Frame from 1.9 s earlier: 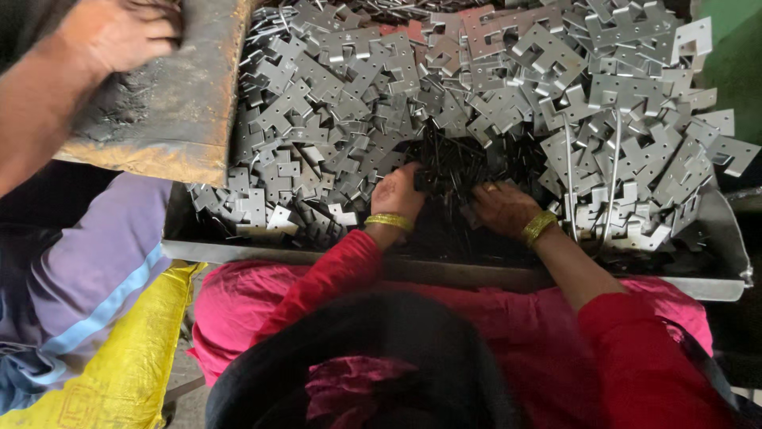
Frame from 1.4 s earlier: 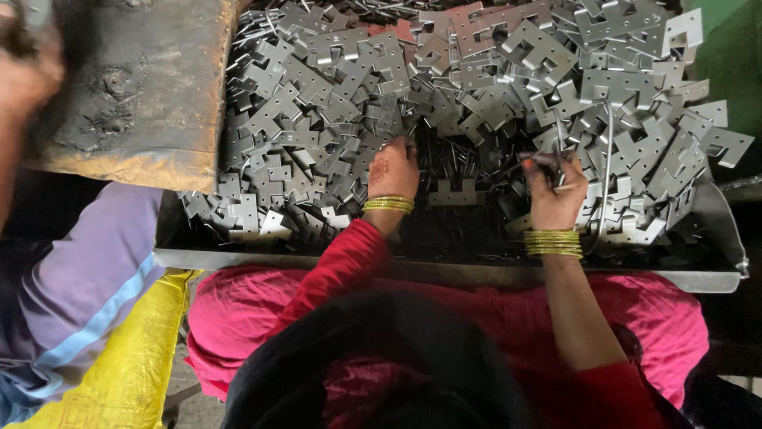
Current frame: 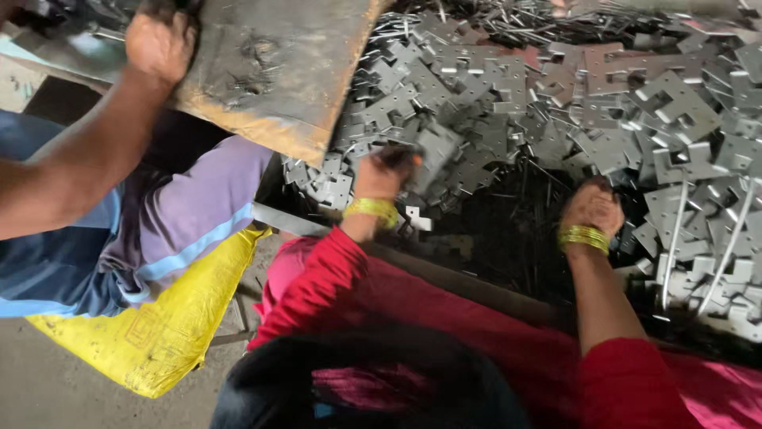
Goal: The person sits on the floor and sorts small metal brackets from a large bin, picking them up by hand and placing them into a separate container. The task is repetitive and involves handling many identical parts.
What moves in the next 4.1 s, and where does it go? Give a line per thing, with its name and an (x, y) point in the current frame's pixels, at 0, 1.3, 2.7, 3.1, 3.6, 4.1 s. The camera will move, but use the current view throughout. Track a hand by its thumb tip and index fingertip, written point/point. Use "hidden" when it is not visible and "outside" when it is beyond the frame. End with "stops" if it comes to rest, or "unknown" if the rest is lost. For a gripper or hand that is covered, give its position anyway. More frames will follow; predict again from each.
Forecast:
steel hinge: hidden (589, 207) (517, 222) (526, 238) (425, 179) (280, 82)
left hand: (408, 162)/(406, 156) (523, 225)/(526, 215) (528, 191)/(532, 178) (517, 219)/(507, 193) (414, 178)/(411, 169) (282, 72)/(252, 62)
right hand: (591, 188)/(587, 198) (568, 213)/(571, 203) (548, 224)/(539, 219) (533, 223)/(522, 217) (517, 262)/(518, 239) (607, 211)/(598, 218)

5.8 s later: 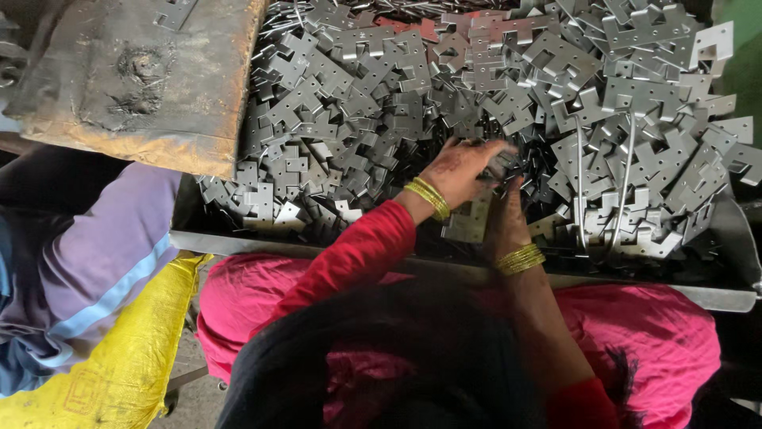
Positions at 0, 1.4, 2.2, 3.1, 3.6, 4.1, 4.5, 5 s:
steel hinge: (476, 209) (193, 81) (193, 81) (193, 81) hidden hidden hidden hidden
steel hinge: hidden hidden hidden (389, 205) (393, 208) (399, 214) (395, 210) (407, 197)
left hand: (494, 185)/(513, 145) (266, 93)/(208, 67) (436, 190)/(434, 178) (373, 193)/(376, 179) (372, 191)/(380, 179) (384, 199)/(388, 181) (397, 214)/(393, 198) (391, 193)/(388, 181)
right hand: (467, 227)/(484, 199) (541, 184)/(559, 174) (512, 192)/(559, 156) (499, 181)/(522, 175) (494, 210)/(504, 202) (485, 167)/(507, 170) (484, 171)/(497, 163) (479, 171)/(478, 168)

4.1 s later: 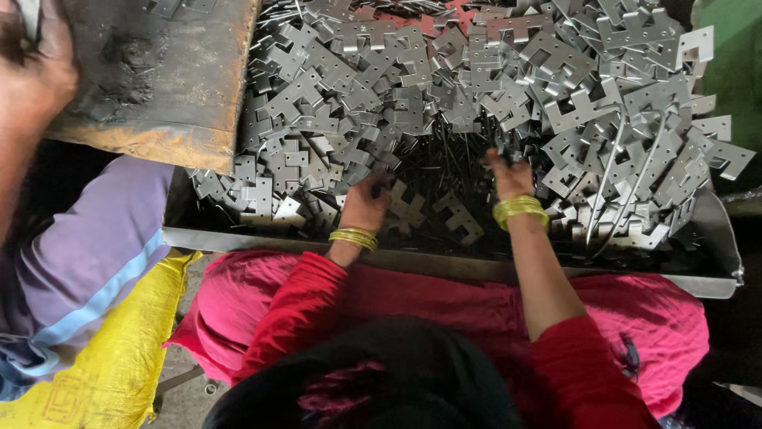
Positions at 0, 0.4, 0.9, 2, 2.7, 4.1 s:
steel hinge: (405, 207) (400, 203) (413, 190) (358, 155) (264, 119) (174, 69)
steel hinge: hidden hidden hidden hidden (503, 150) (464, 200)
left hand: (385, 194)/(389, 175) (398, 209)/(394, 192) (394, 187)/(390, 175) (348, 165)/(344, 148) (255, 140)/(253, 129) (456, 223)/(458, 182)
right hand: (482, 163)/(503, 166) (485, 166)/(498, 158) (479, 166)/(476, 164) (453, 228)/(464, 210) (486, 169)/(489, 176) (478, 174)/(452, 177)

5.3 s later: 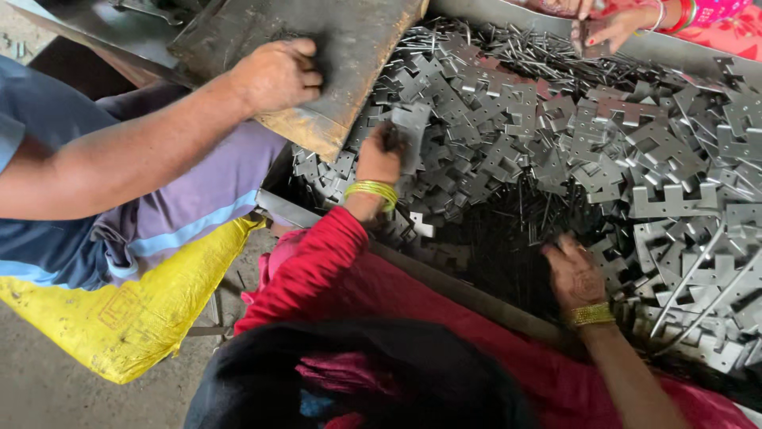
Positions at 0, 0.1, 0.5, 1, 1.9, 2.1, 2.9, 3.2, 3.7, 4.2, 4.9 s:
steel hinge: (408, 133) (382, 117) (322, 53) (318, 64) hidden hidden hidden hidden hidden hidden hidden
steel hinge: hidden hidden (555, 218) (585, 225) (557, 261) (584, 275) (546, 258) (526, 245) (353, 85) (323, 79) hidden
left hand: (399, 146)/(392, 127) (373, 121)/(368, 100) (314, 59)/(307, 45) (458, 178)/(459, 170) (509, 204)/(508, 203) (538, 228)/(534, 222) (522, 243)/(518, 228) (512, 260)/(507, 236) (345, 103)/(334, 82) (396, 131)/(389, 97) (502, 168)/(503, 162)
right hand: (558, 258)/(550, 245) (548, 253)/(546, 241) (553, 235)/(602, 211) (570, 237)/(582, 218) (573, 249)/(568, 243) (606, 266)/(607, 263) (575, 264)/(537, 266) (531, 242)/(529, 235) (592, 254)/(614, 247) (511, 216)/(520, 220) (645, 241)/(628, 243)

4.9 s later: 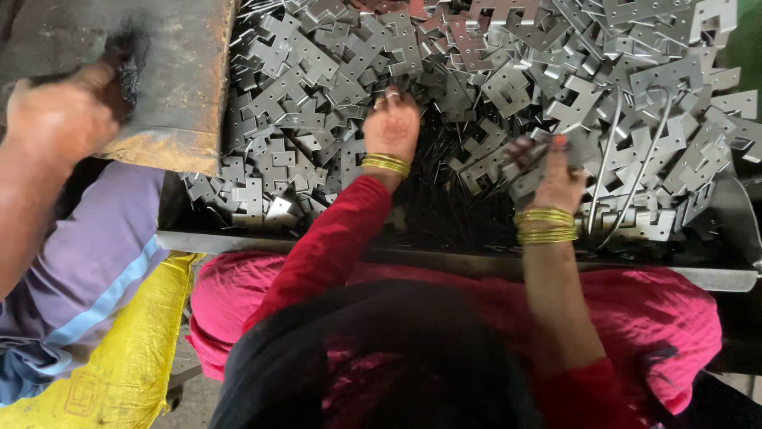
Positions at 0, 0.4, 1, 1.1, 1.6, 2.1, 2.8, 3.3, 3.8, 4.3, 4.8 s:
steel hinge: (405, 93) (403, 160) (378, 159) (379, 159) (409, 168) (422, 193) (146, 64) (149, 79) stops
steel hinge: hidden hidden hidden hidden hidden hidden hidden hidden hidden (375, 115) (428, 160)
left hand: (401, 111)/(401, 103) (385, 160)/(384, 145) (355, 165)/(357, 151) (358, 166)/(359, 152) (384, 174)/(387, 160) (420, 197)/(415, 186) (149, 63)/(120, 54) (453, 198)/(458, 189) (329, 152)/(333, 151) (388, 138)/(381, 133) (413, 143)/(413, 138)
right hand: (556, 142)/(542, 148) (449, 181)/(452, 174) (458, 169)/(475, 172) (430, 182)/(450, 181) (460, 168)/(451, 167) (445, 167)/(439, 166) (493, 169)/(531, 150) (487, 167)/(508, 142) (442, 196)/(446, 191) (442, 185)/(457, 174) (469, 161)/(467, 156)

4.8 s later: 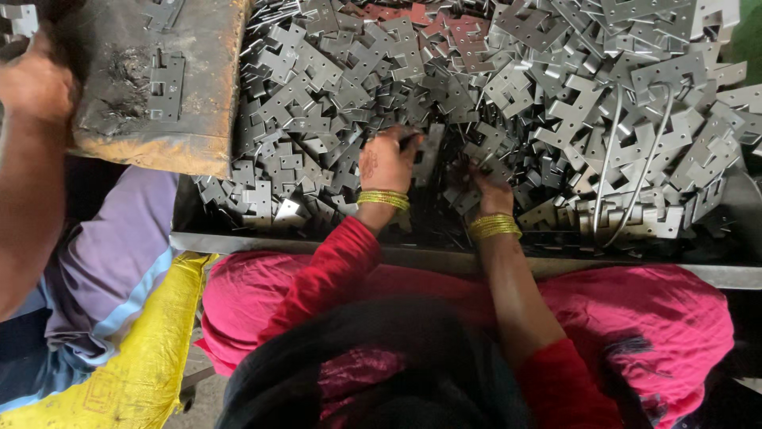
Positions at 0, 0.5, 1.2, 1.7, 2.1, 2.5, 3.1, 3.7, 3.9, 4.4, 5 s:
steel hinge: (429, 153) (428, 187) (376, 173) (326, 179) (184, 105) (106, 96) (105, 92) (105, 92) (105, 92) hidden hidden
steel hinge: hidden hidden hidden hidden (513, 156) (528, 185) (461, 113) (487, 183) (488, 184) (434, 189) (161, 67)
left hand: (418, 142)/(419, 138) (427, 195)/(423, 177) (380, 182)/(379, 177) (346, 176)/(346, 168) (207, 114)/(198, 105) (117, 112)/(86, 112) (387, 156)/(388, 145) (415, 137)/(410, 125) (423, 149)/(412, 145) (423, 196)/(420, 187) (165, 89)/(138, 83)
right hand: (475, 160)/(473, 156) (445, 165)/(439, 174) (490, 165)/(472, 149) (513, 153)/(528, 140) (505, 176)/(523, 163) (560, 161)/(571, 165) (456, 138)/(464, 131) (474, 177)/(471, 170) (475, 173)/(464, 175) (447, 172)/(458, 168) (474, 186)/(476, 167)

